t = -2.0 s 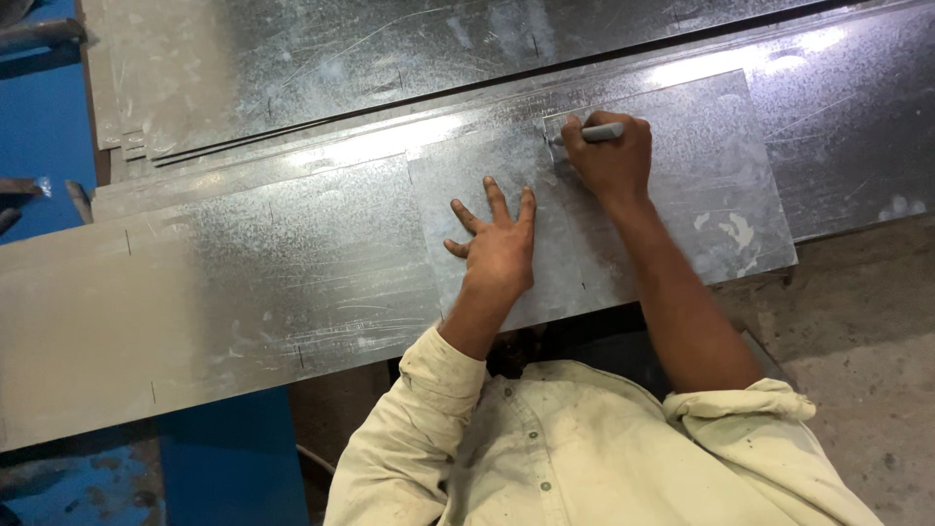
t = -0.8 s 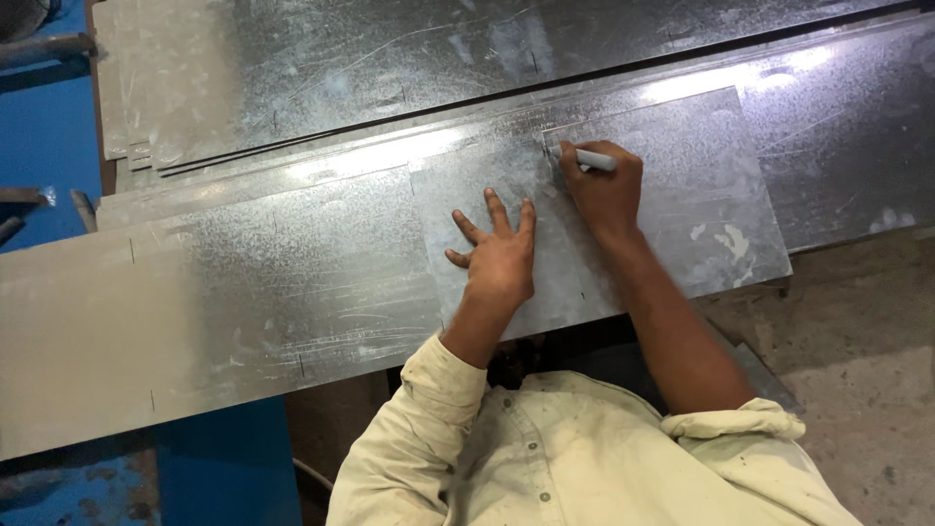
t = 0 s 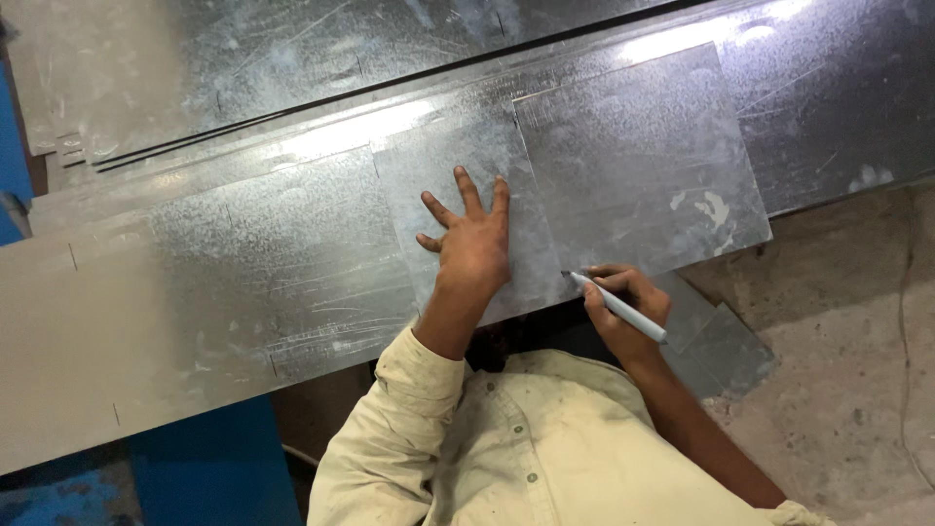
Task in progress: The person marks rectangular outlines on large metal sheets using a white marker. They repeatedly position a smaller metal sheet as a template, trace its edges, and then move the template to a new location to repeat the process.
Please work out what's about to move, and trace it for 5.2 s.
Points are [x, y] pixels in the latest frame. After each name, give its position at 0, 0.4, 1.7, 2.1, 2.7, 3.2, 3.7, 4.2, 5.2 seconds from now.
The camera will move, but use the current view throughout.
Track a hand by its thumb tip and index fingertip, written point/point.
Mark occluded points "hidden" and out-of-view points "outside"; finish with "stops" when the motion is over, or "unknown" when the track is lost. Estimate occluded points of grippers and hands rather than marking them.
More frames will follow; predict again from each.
white marker pen: [619, 308] [614, 310] hidden [661, 272] [633, 289] [594, 303] [600, 295] stops
small rectangular metal template: [470, 219] [473, 220] [417, 255] [417, 255] [356, 259] [465, 238] [484, 218] [482, 213] [483, 211]
long galvanized metal sheet: [248, 275] [248, 275] [245, 285] [264, 288] [148, 310] [270, 282] [259, 271] stops
left hand: [483, 259]/[500, 179] [482, 260]/[500, 178] [332, 356]/[336, 325] [291, 373]/[285, 338] [320, 298]/[262, 275] [450, 280]/[405, 246] [459, 347]/[425, 266] [456, 329]/[418, 255] [455, 324]/[420, 255]

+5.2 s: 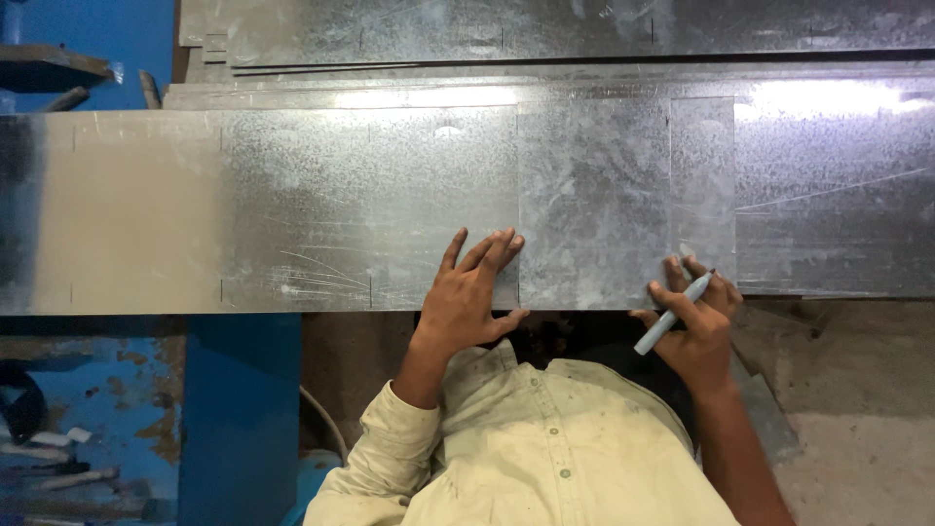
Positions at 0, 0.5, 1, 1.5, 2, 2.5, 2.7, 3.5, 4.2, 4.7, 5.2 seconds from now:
white marker pen: [675, 313] [673, 308] [699, 323] [693, 327] [695, 326] [820, 235] [727, 142] [707, 147] outside [830, 164] [821, 154]
small rectangular metal template: [595, 205] [592, 203] [601, 208] [601, 208] [600, 206] [610, 193] [598, 199] [587, 202] [597, 199] [618, 208] [611, 222]
left hand: [524, 310]/[513, 235] [523, 310]/[512, 234] [520, 313]/[509, 237] [517, 313]/[509, 239] [517, 313]/[512, 238] [550, 280]/[530, 184] [588, 256]/[607, 145] [590, 218]/[618, 142] [594, 234]/[623, 144] [593, 258]/[622, 145] [579, 244]/[609, 131]
right hand: [633, 313]/[654, 289] [631, 311]/[652, 286] [672, 313]/[675, 295] [664, 316]/[671, 303] [664, 314]/[672, 303] [816, 208]/[773, 188] [708, 125]/[715, 120] [683, 119]/[694, 143] outside [825, 132]/[821, 119] [792, 132]/[816, 124]

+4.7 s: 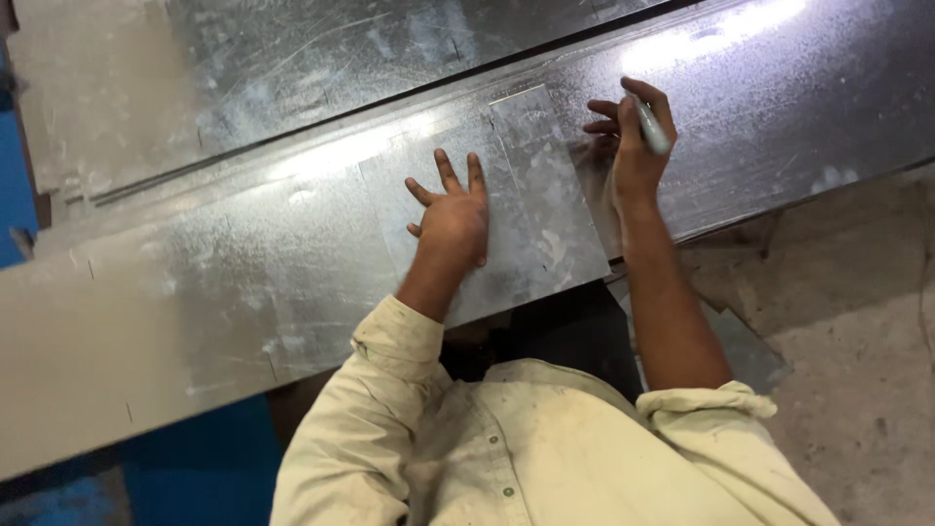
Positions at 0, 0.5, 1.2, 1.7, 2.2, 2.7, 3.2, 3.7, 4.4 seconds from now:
white marker pen: [647, 123] [639, 116] [594, 128] [527, 138] [528, 148] [497, 70] [508, 71] [528, 135] [520, 150]
small rectangular metal template: [460, 216] [440, 212] [438, 213] [447, 226] stops
left hand: [481, 264]/[474, 155] [467, 255]/[459, 145] [460, 243]/[459, 144] [472, 213]/[474, 144] [480, 217]/[477, 143] [484, 219]/[476, 142] [486, 224]/[475, 141] [483, 215]/[476, 142] [485, 214]/[476, 140]
right hand: [631, 97]/[626, 86] [607, 104]/[624, 92] [594, 101]/[567, 102] [513, 129]/[523, 137] [513, 135]/[524, 141] [479, 71]/[497, 84] [486, 76]/[502, 88] [506, 126]/[513, 122] [503, 135]/[509, 133]

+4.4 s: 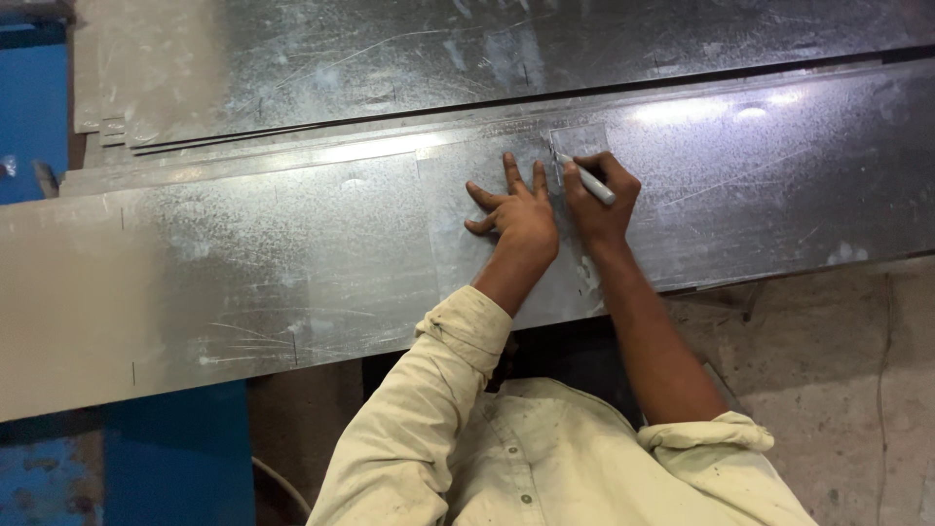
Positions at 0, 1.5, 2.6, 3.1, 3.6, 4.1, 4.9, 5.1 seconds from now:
white marker pen: [586, 178] [632, 328] [586, 328] [484, 349] [473, 312] [463, 305] [464, 297] [470, 298]
small rectangular metal template: [495, 237] [499, 234] [402, 340] [367, 346] outside outside outside outside
left hand: [535, 234]/[538, 162] [518, 236]/[544, 166] [430, 431]/[403, 341] [309, 387]/[297, 371] outside outside outside outside
right hand: [573, 162]/[578, 161] [615, 308]/[620, 304] [557, 297]/[553, 297] [451, 351]/[451, 343] [443, 317]/[449, 311] [435, 309]/[440, 306] [439, 304]/[443, 300] [439, 302]/[445, 298]

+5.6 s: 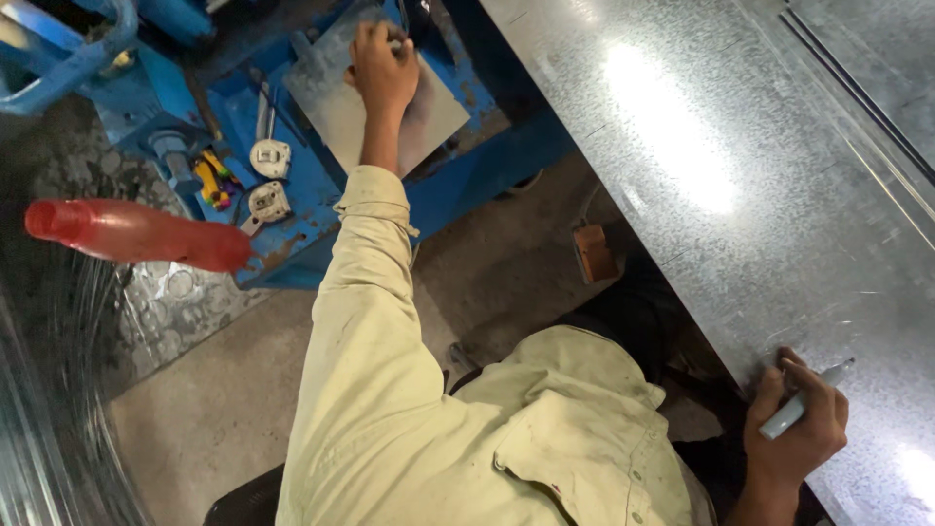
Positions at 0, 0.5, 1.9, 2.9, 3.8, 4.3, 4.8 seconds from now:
white marker pen: [805, 399] [804, 406] [801, 405] [708, 385] [732, 405] [825, 514] [826, 518]
small rectangular metal template: [375, 96] [375, 96] [434, 90] [434, 103] [467, 142] stops
marker cap: hidden hidden hidden hidden [461, 229] [731, 388] [776, 441]
black safety glasses: [422, 33] [438, 33] [326, 138] stops
left hand: [408, 48]/[402, 45] [447, 56]/[435, 39] [418, 169]/[424, 154] [428, 113]/[420, 100] [467, 212]/[470, 211] [709, 386]/[719, 373] [756, 439]/[780, 434]
right hand: [775, 378]/[781, 379] [775, 379]/[782, 383] [766, 380]/[777, 378] [655, 365]/[662, 352] [694, 379]/[685, 369] [817, 496]/[803, 461] [828, 497]/[806, 498]

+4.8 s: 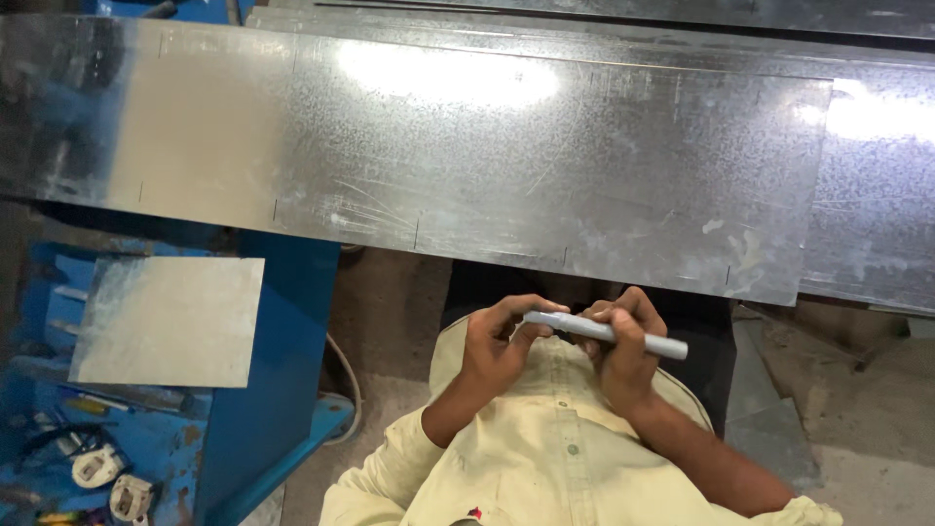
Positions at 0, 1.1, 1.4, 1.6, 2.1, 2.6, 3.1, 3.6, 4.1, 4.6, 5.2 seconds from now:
white marker pen: [614, 333] [162, 383] [72, 334] [82, 328] [152, 302] stops
long galvanized metal sheet: [419, 152] [419, 152] [419, 152] [419, 152] [419, 169] [438, 178] [481, 195] [431, 170] [428, 169] [415, 176] [442, 184]
marker cap: [544, 319] [155, 382] [47, 324] [52, 320] [123, 303] stops
left hand: [545, 321]/[549, 305] [181, 363]/[162, 362] [121, 337]/[82, 338] [142, 322]/[80, 328] [285, 250]/[298, 242] [267, 244]/[283, 234] [352, 256]/[364, 245] [409, 252]/[418, 243] [343, 261]/[352, 247] [383, 264]/[391, 255] [637, 313]/[635, 282]
right hand: [615, 308]/[610, 321] [530, 298]/[506, 310] [501, 315]/[489, 325] [507, 316]/[495, 323] [520, 267]/[505, 281] [501, 270]/[502, 303] [591, 294]/[589, 311] [633, 267]/[612, 280] [543, 254]/[537, 265] [574, 267]/[579, 287] [729, 262]/[723, 265]

